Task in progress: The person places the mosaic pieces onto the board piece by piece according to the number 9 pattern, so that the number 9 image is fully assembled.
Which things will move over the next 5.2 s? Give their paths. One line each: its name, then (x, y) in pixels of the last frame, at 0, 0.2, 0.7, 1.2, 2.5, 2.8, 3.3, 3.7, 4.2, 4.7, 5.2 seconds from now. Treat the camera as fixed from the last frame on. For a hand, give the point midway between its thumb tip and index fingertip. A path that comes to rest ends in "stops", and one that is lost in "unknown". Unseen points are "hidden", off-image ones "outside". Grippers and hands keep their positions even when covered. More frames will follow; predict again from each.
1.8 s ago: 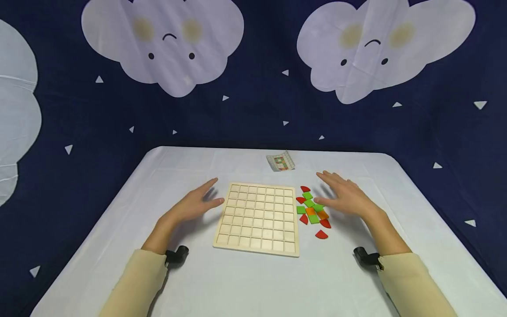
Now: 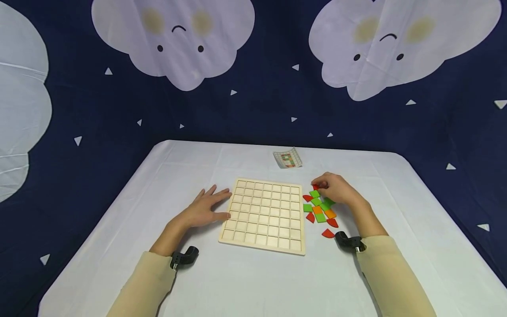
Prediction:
red quarter-circle mosaic piece: (316, 187) (317, 187) (316, 187) (316, 187) (302, 181) (298, 182) (289, 183) (286, 183) (282, 186) (278, 189) (276, 192)
right hand: (316, 187) (316, 187) (317, 187) (317, 186) (302, 181) (298, 182) (289, 183) (286, 183) (282, 185) (278, 189) (276, 193)

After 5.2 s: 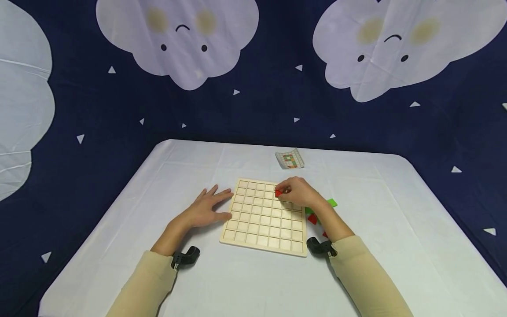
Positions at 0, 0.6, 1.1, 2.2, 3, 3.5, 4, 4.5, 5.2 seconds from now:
right hand: (278, 194) (277, 195) (277, 196) (286, 189) (305, 187) (312, 189) (317, 194) stops

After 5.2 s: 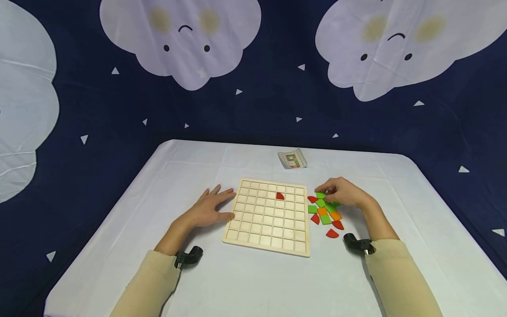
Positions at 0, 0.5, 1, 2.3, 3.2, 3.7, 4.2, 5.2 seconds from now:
green square mosaic piece: (321, 195) (319, 195) (319, 194) (314, 193) (299, 190) (292, 190) (285, 189) (274, 192)
right hand: (321, 196) (319, 196) (320, 195) (313, 194) (298, 190) (292, 189) (285, 188) (273, 193)

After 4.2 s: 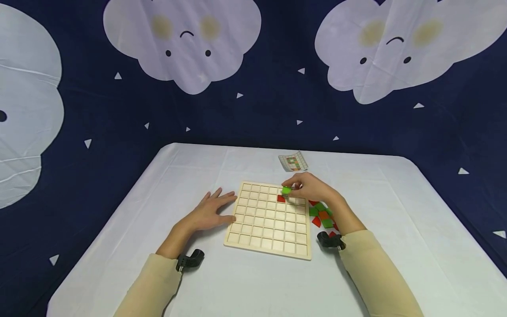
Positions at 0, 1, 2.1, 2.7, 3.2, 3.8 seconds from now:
green square mosaic piece: (286, 191) (275, 194) stops
right hand: (286, 191) (274, 195) (271, 198) (274, 193) (283, 189) (296, 189)

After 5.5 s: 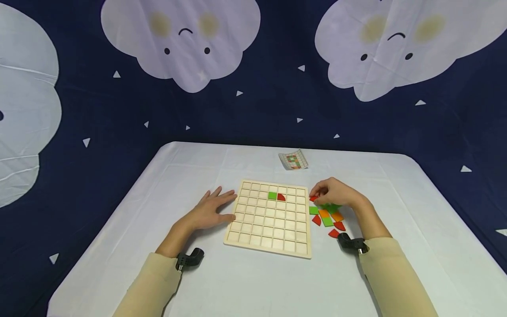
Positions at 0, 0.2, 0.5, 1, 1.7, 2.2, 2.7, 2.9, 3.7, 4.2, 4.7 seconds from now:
red quarter-circle mosaic piece: (314, 198) (315, 197) (317, 197) (317, 196) (312, 194) (304, 194) (296, 192) (293, 191) (281, 189) (273, 188) (266, 188)
right hand: (313, 200) (314, 199) (315, 198) (317, 199) (312, 195) (304, 195) (295, 194) (293, 193) (280, 189) (273, 189) (265, 190)

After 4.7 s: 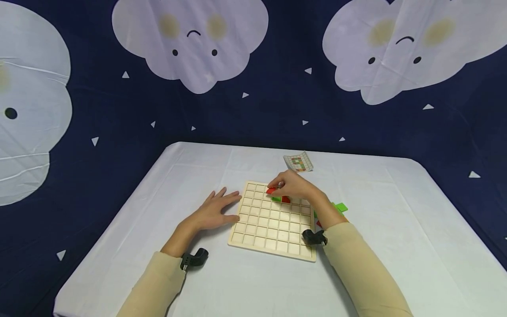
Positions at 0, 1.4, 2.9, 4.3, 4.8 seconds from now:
right hand: (270, 192) (267, 197) (294, 191) (315, 202) (319, 209)

